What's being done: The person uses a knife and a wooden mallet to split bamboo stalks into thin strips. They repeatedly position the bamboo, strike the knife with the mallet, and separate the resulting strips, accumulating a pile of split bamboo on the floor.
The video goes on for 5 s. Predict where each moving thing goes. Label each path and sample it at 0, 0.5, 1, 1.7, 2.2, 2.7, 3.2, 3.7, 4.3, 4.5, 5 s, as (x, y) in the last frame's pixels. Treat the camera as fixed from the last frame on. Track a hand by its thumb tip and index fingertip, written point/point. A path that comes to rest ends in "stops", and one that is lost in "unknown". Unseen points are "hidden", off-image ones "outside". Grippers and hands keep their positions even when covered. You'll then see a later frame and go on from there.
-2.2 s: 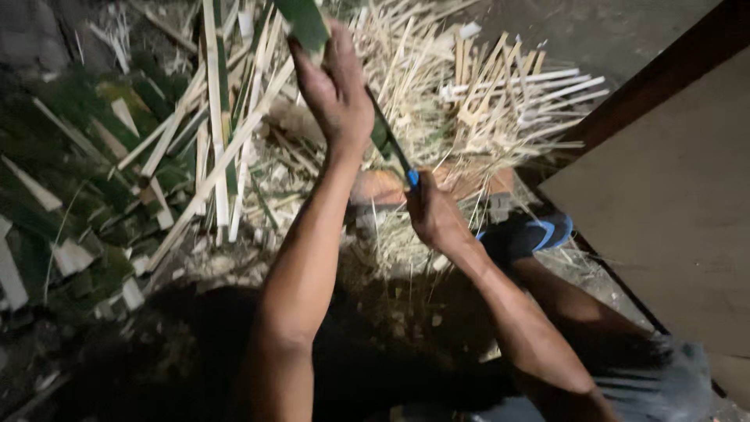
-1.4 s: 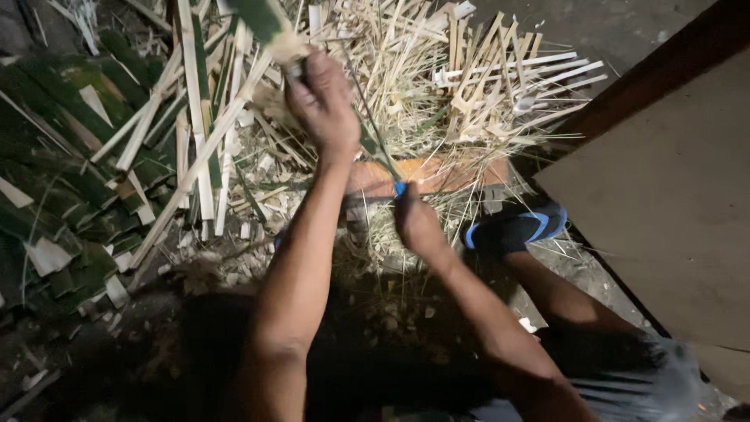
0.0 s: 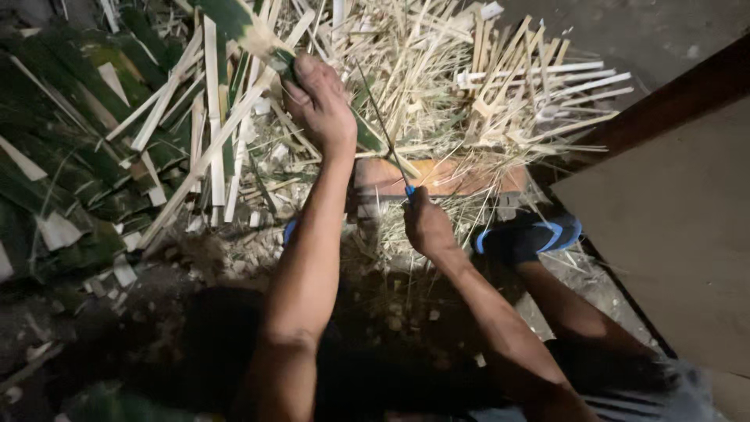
blue-handled knife: (388, 141) (424, 186) (384, 119) (399, 140) (418, 186) (410, 158) (408, 162) (422, 201) (439, 173) (434, 175) (431, 127)
green-skinned bamboo slat: (302, 80) (348, 71) (340, 71) (326, 69) (314, 78) (376, 78) (374, 81) (374, 92) (372, 21) (393, 60) (381, 68)
left hand: (304, 72)/(319, 87) (331, 66)/(339, 47) (333, 66)/(344, 59) (325, 69)/(337, 63) (326, 66)/(308, 38) (376, 59)/(357, 37) (385, 56)/(367, 38) (392, 105)/(369, 83) (380, 21)/outside (399, 25)/(382, 14) (366, 13)/outside
right hand: (407, 210)/(417, 199) (431, 224)/(442, 221) (406, 196)/(415, 184) (410, 204)/(421, 198) (425, 221)/(435, 214) (416, 185)/(425, 181) (410, 186)/(422, 179) (428, 231)/(439, 228) (444, 220)/(453, 222) (443, 225)/(447, 226) (448, 218)/(455, 195)

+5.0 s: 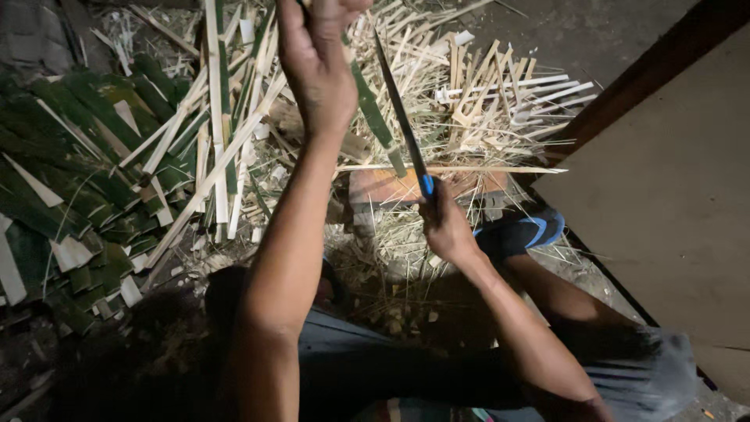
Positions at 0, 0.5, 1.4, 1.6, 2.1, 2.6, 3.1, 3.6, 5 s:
blue-handled knife: (404, 123) (379, 110) (349, 118) (375, 144) (419, 194) (383, 115) (373, 100) (370, 116) (380, 110)
green-skinned bamboo slat: (349, 64) (345, 57) (286, 68) (280, 73) (290, 81) (336, 53) (327, 36) (306, 54) (332, 55)
left hand: (332, 17)/outside (319, 17)/outside (265, 64)/(279, 42) (264, 75)/(287, 71) (269, 66)/(276, 42) (328, 37)/(338, 14) (310, 35)/outside (308, 47)/(314, 28) (331, 41)/(336, 22)
right hand: (425, 205)/(431, 185) (401, 188)/(407, 164) (384, 203)/(382, 187) (398, 210)/(403, 195) (424, 224)/(432, 215) (408, 202)/(414, 182) (400, 192)/(407, 182) (389, 198)/(395, 181) (405, 194)/(411, 174)

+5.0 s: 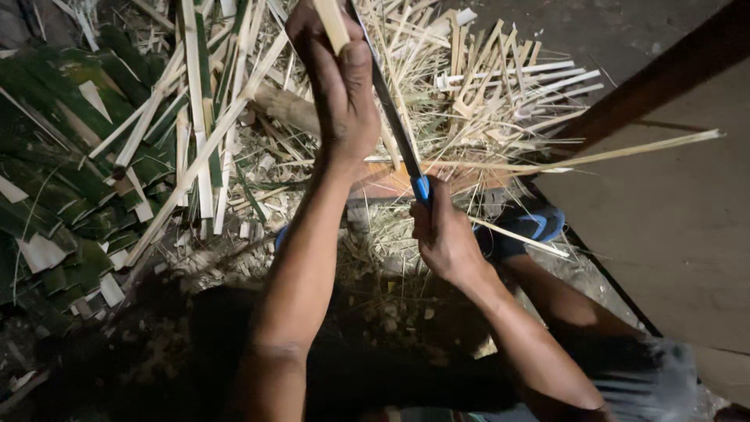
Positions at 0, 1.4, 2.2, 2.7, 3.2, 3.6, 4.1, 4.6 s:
blue-handled knife: (394, 117) (410, 170) (409, 196) (414, 200) (395, 169) (297, 173) (242, 197) (244, 231)
green-skinned bamboo slat: (349, 64) (373, 78) (362, 76) (374, 79) (320, 67) (206, 137) (140, 214) (92, 254)
left hand: (349, 49)/(354, 26) (374, 56)/(379, 42) (372, 70)/(372, 53) (389, 70)/(393, 68) (324, 79)/(316, 69) (234, 147)/(231, 142) (216, 254)/(209, 257) (225, 299)/(222, 302)
right hand: (419, 209)/(425, 187) (414, 196)/(424, 194) (415, 228)/(424, 217) (423, 228)/(426, 234) (408, 214)/(409, 229) (338, 212)/(344, 218) (292, 222)/(299, 208) (273, 253)/(284, 239)

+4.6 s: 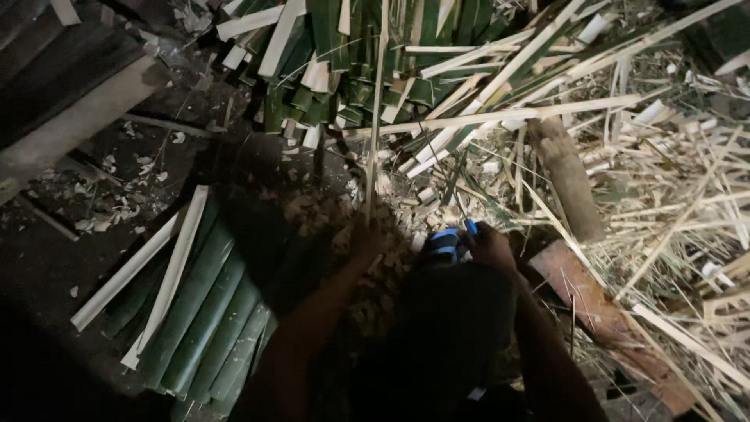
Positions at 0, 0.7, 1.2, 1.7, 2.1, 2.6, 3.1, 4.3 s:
blue-handled knife: (459, 199) (425, 139) (443, 146) (538, 178) (673, 235) (667, 246) (721, 286) outside
green-skinned bamboo slat: (376, 111) (459, 12) stops
long pale bamboo slat: (492, 116) (492, 116) (492, 116) (525, 104) (611, 117) (675, 136) outside outside
left hand: (384, 218)/(376, 215) (394, 157)/(383, 139) (414, 149)/(408, 131) (453, 166)/(445, 156) (649, 130)/(627, 88) outside/(739, 105) outside outside
right hand: (460, 235)/(473, 234) (435, 192)/(448, 198) (445, 191)/(450, 198) (514, 219)/(514, 223) (599, 291)/(600, 300) (610, 323)/(623, 314) (651, 352)/(663, 345) (703, 360)/(712, 358)

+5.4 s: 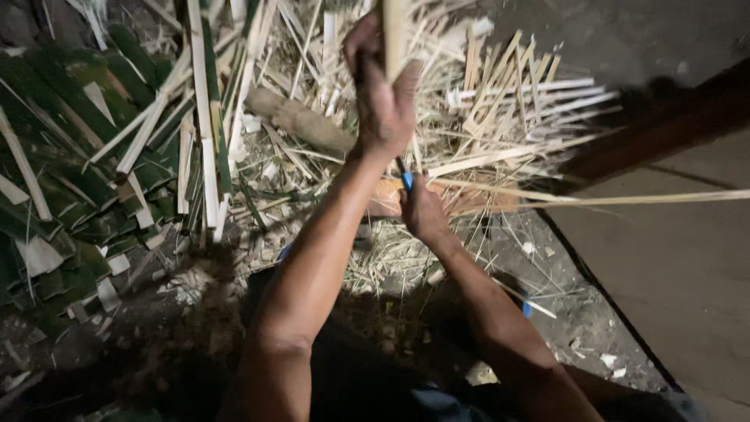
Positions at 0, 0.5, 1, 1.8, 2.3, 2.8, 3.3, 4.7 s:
blue-handled knife: (401, 166) (401, 164) (418, 160) (424, 207) (422, 194) (419, 120) (399, 134) (380, 132)
long pale bamboo slat: (394, 64) (373, 78) (399, 71) (395, 66) (377, 78) (374, 77) (358, 73) (314, 76)
left hand: (412, 62)/(391, 18) (380, 75)/(379, 60) (406, 47)/(397, 7) (395, 70)/(397, 50) (372, 39)/outside (380, 51)/(338, 11) (369, 41)/(331, 2) (325, 55)/(287, 21)
right hand: (402, 181)/(413, 172) (408, 189)/(420, 183) (429, 209)/(434, 197) (424, 232)/(436, 219) (433, 237)/(440, 227) (431, 209)/(439, 198) (428, 207)/(435, 197) (413, 225)/(423, 212)

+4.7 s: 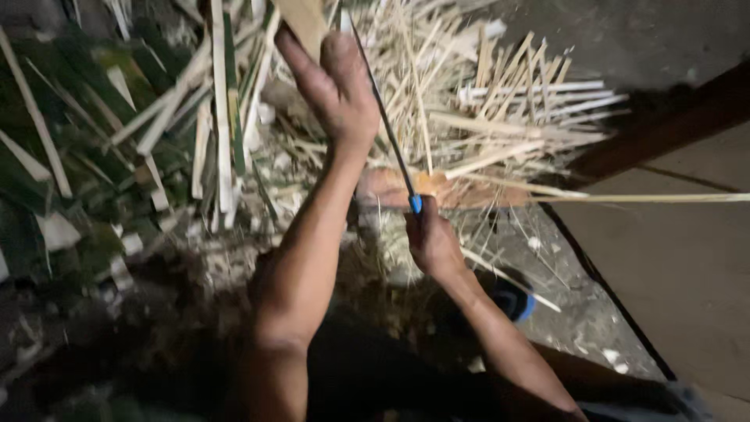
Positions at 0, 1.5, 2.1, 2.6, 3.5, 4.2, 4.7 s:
blue-handled knife: (388, 129) (437, 113) (421, 161) (416, 169) (405, 138) (431, 202) (438, 202)
long pale bamboo slat: (328, 64) (380, 62) (375, 78) (341, 64) (348, 74) (338, 89) (353, 87)
left hand: (340, 44)/(305, 12) (366, 47)/(390, 35) (376, 62)/(379, 38) (351, 49)/(347, 21) (356, 65)/(367, 57) (331, 69)/(350, 90) (350, 76)/(342, 59)
right hand: (418, 221)/(428, 209) (448, 206)/(454, 196) (422, 207)/(433, 194) (424, 220)/(434, 208) (421, 235)/(428, 222) (431, 237)/(437, 231) (447, 243)/(455, 235)

